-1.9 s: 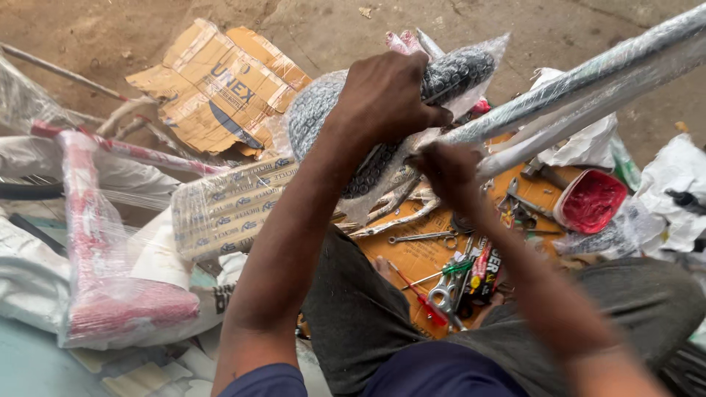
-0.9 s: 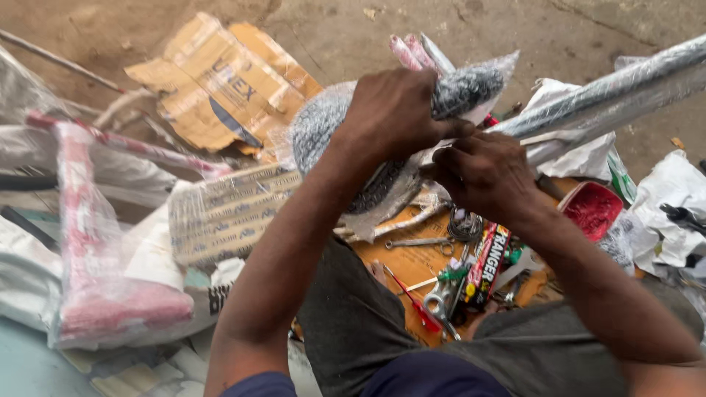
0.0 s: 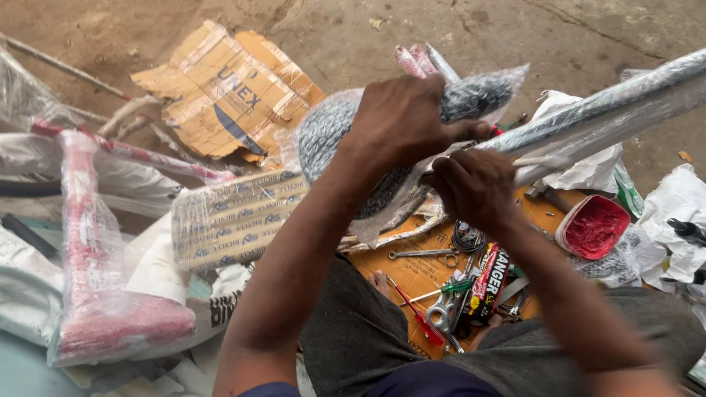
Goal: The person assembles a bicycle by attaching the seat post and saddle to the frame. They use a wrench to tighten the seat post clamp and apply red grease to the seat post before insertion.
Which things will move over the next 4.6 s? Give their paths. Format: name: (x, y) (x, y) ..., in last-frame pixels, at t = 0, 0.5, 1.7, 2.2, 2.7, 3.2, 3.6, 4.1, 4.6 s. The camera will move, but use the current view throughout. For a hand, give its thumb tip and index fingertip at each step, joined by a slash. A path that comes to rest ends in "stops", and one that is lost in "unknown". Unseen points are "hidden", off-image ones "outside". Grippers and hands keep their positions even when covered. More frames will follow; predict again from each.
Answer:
plastic-wrapped silver bicycle frame: (557, 127) (565, 133) (543, 144) (606, 139) (602, 163) (589, 149) (510, 167) (592, 188) (660, 170)
bubble-wrapped saddle: (386, 135) (385, 134) (374, 125) (481, 84) (463, 82) (407, 84) (374, 111) (409, 200) (420, 197)
long steel ring spanner: (518, 163) (536, 152) (476, 180) (550, 158) (521, 149) (481, 157) (455, 170) (489, 233) hidden
left hand: (483, 139)/(422, 122) (482, 142)/(420, 123) (303, 180)/(306, 174) (455, 155)/(455, 138) (455, 133)/(454, 119) (415, 130)/(413, 116) (391, 139)/(392, 125) (398, 206)/(399, 192) (407, 216)/(409, 204)
right hand: (419, 176)/(436, 173) (427, 182)/(452, 185) (407, 176)/(427, 178) (516, 139)/(522, 148) (507, 144)/(515, 146) (470, 165)/(478, 154) unknown

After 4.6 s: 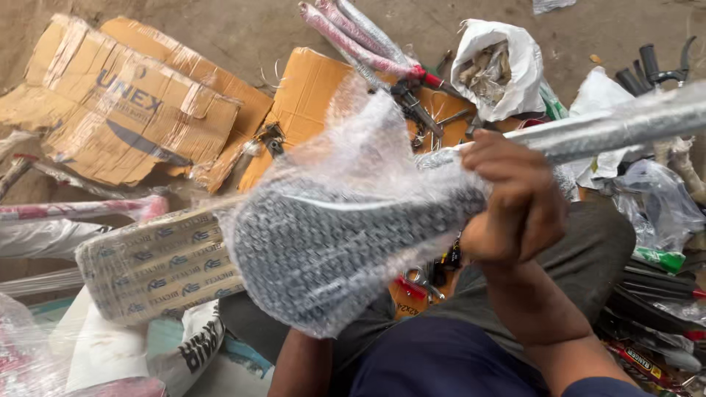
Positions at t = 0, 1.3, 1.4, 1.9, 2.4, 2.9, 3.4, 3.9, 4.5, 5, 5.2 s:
plastic-wrapped silver bicycle frame: (574, 138) (463, 194) (530, 174) (533, 174) (530, 152) (475, 157) (516, 123) (461, 132) (502, 127) (483, 101) (486, 115)
bubble-wrapped saddle: (342, 237) (323, 189) (310, 206) (313, 201) (321, 157) (306, 131) (297, 122) (287, 105) (316, 105) (282, 110) (293, 123)
long steel ring spanner: hidden (413, 219) (412, 220) (413, 217) (405, 197) (357, 212) (375, 183) (339, 181) (390, 164) (386, 163) (395, 172)
left hand: (343, 236)/(343, 222) (316, 214)/(317, 201) (316, 214)/(318, 202) (315, 212)/(318, 201) (329, 193)/(333, 183) (331, 173)/(336, 164) (320, 172)/(325, 164) (297, 155)/(311, 149) (341, 156)/(340, 142) (312, 158)/(318, 148) (330, 163)/(324, 154)
right hand: (551, 196)/(521, 177) (333, 156)/(349, 160) (338, 155)/(352, 162) (338, 126)/(347, 125) (405, 224)/(415, 215) (356, 217)/(354, 214) (385, 191)/(410, 186) (344, 189)/(342, 185) (389, 167)/(396, 163) (427, 181)/(425, 170) (427, 175)/(430, 170)

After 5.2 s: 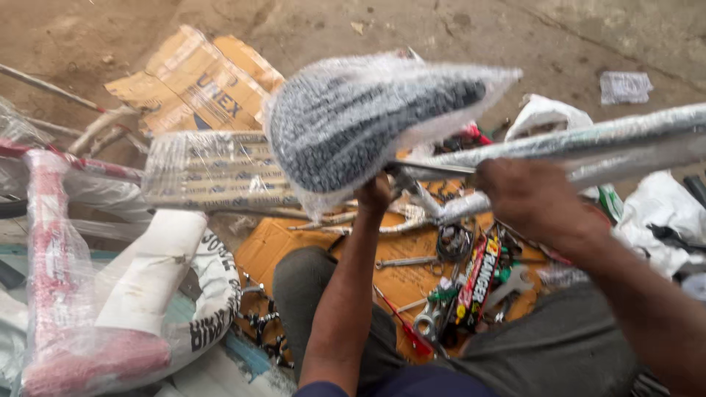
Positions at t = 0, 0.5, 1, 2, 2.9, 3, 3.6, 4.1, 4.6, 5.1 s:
plastic-wrapped silver bicycle frame: (541, 149) (520, 170) (620, 170) (567, 241) (534, 260) (620, 280) (597, 179) (547, 194) (617, 200) (540, 190)
bubble-wrapped saddle: (359, 119) (366, 127) (357, 145) (380, 270) (373, 274) (374, 269) (378, 117) (374, 120) (381, 134) (383, 137)
long steel ring spanner: (447, 168) (406, 194) (454, 185) hidden hidden hidden (456, 173) (431, 198) (456, 185) (418, 191)
left hand: (381, 163)/(379, 153) (385, 174)/(380, 165) (378, 188)/(379, 176) (377, 266)/(380, 253) (381, 269)/(384, 257) (382, 265)/(386, 254) (375, 167)/(386, 160) (371, 165)/(384, 156) (397, 181)/(400, 171) (393, 183)/(398, 172)
right hand: (476, 175)/(479, 173) (411, 199)/(409, 197) (487, 200)/(499, 193) (428, 242)/(390, 200) (493, 217)/(470, 171) (497, 246)/(488, 216) (468, 188)/(494, 180) (439, 212)/(449, 222) (494, 200)/(491, 187) (416, 201)/(417, 187)

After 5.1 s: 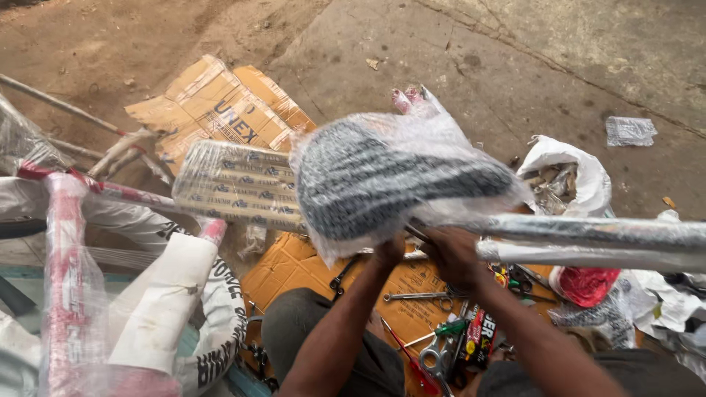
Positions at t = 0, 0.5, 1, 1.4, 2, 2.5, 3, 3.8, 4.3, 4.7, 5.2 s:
plastic-wrapped silver bicycle frame: (541, 234) (625, 240) (552, 233) (528, 238) (569, 234) (527, 238) (566, 238) (589, 243) (577, 236) (543, 237) hidden
bubble-wrapped saddle: (386, 179) (381, 174) (393, 186) (389, 168) (388, 195) (370, 172) (380, 195) (374, 183) (382, 204) (373, 178) hidden
long steel ring spanner: (425, 237) (459, 229) (439, 238) (439, 256) (456, 237) (427, 254) (455, 244) (454, 245) (465, 244) (421, 238) (453, 233)
left hand: (397, 223)/(401, 213) (397, 218)/(400, 210) (407, 224)/(409, 213) (398, 215)/(400, 209) (407, 227)/(409, 215) (376, 212)/(392, 205) (397, 232)/(403, 219) (391, 223)/(396, 211) (401, 230)/(405, 220) (399, 221)/(402, 211) unknown
right hand: (423, 246)/(423, 233) (512, 254)/(505, 241) (443, 239)/(444, 234) (453, 281)/(451, 268) (486, 240)/(473, 229) (442, 273)/(439, 255) (470, 258)/(478, 252) (488, 267)/(490, 256) (481, 252)/(473, 243) (415, 248)/(419, 241) (490, 253)/(486, 242)

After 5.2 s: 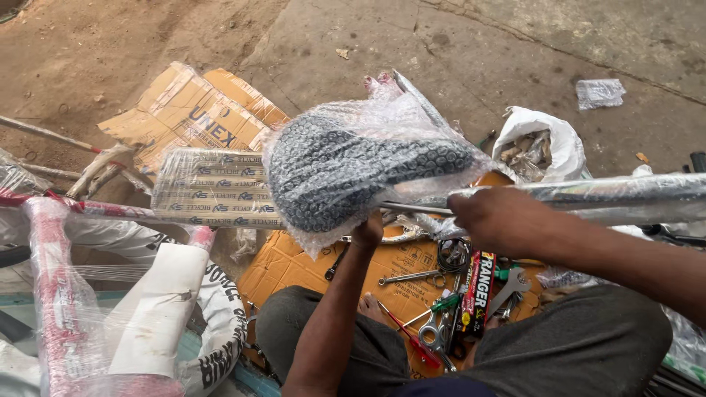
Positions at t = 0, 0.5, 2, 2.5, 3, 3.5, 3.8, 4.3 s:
plastic-wrapped silver bicycle frame: hidden hidden (507, 195) (580, 190) (605, 195) (584, 194) (565, 202) (509, 199)
bubble-wrapped saddle: hidden hidden (347, 148) (340, 151) (382, 162) (384, 196) (368, 187) (316, 134)
long steel ring spanner: (430, 210) (423, 224) (401, 207) (425, 199) (461, 207) (441, 243) (437, 230) (372, 218)
right hand: (467, 226)/(463, 215) (412, 219)/(408, 207) (400, 212)/(400, 202) (455, 226)/(455, 208) (487, 213)/(469, 194) (469, 230)/(460, 217) (438, 227)/(434, 212) (388, 254)/(387, 243)

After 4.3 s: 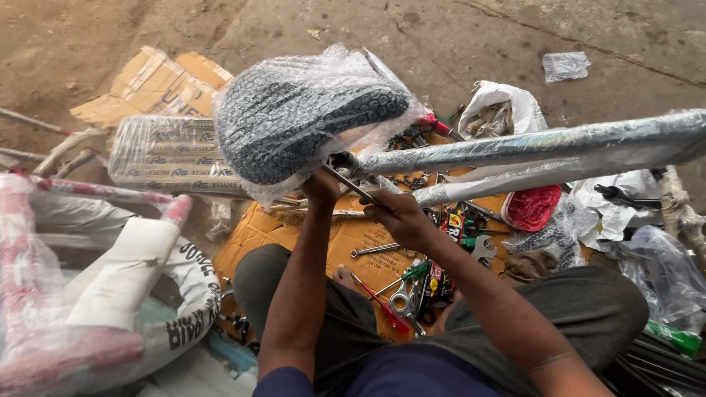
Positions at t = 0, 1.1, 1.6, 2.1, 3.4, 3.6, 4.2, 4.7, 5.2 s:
plastic-wrapped silver bicycle frame: (485, 163) (470, 151) (424, 133) (370, 74) (379, 77) (385, 73) (401, 65) (366, 44) (371, 60)
long steel ring spanner: (359, 191) (396, 229) stops
left hand: (306, 156)/(323, 148) (317, 133)/(338, 136) (279, 31)/(291, 35) (468, 125)/(452, 78) (365, 116)/(369, 115) (371, 117)/(370, 111) (399, 75)/(405, 63) (394, 83)/(409, 58) (427, 125)/(419, 81)

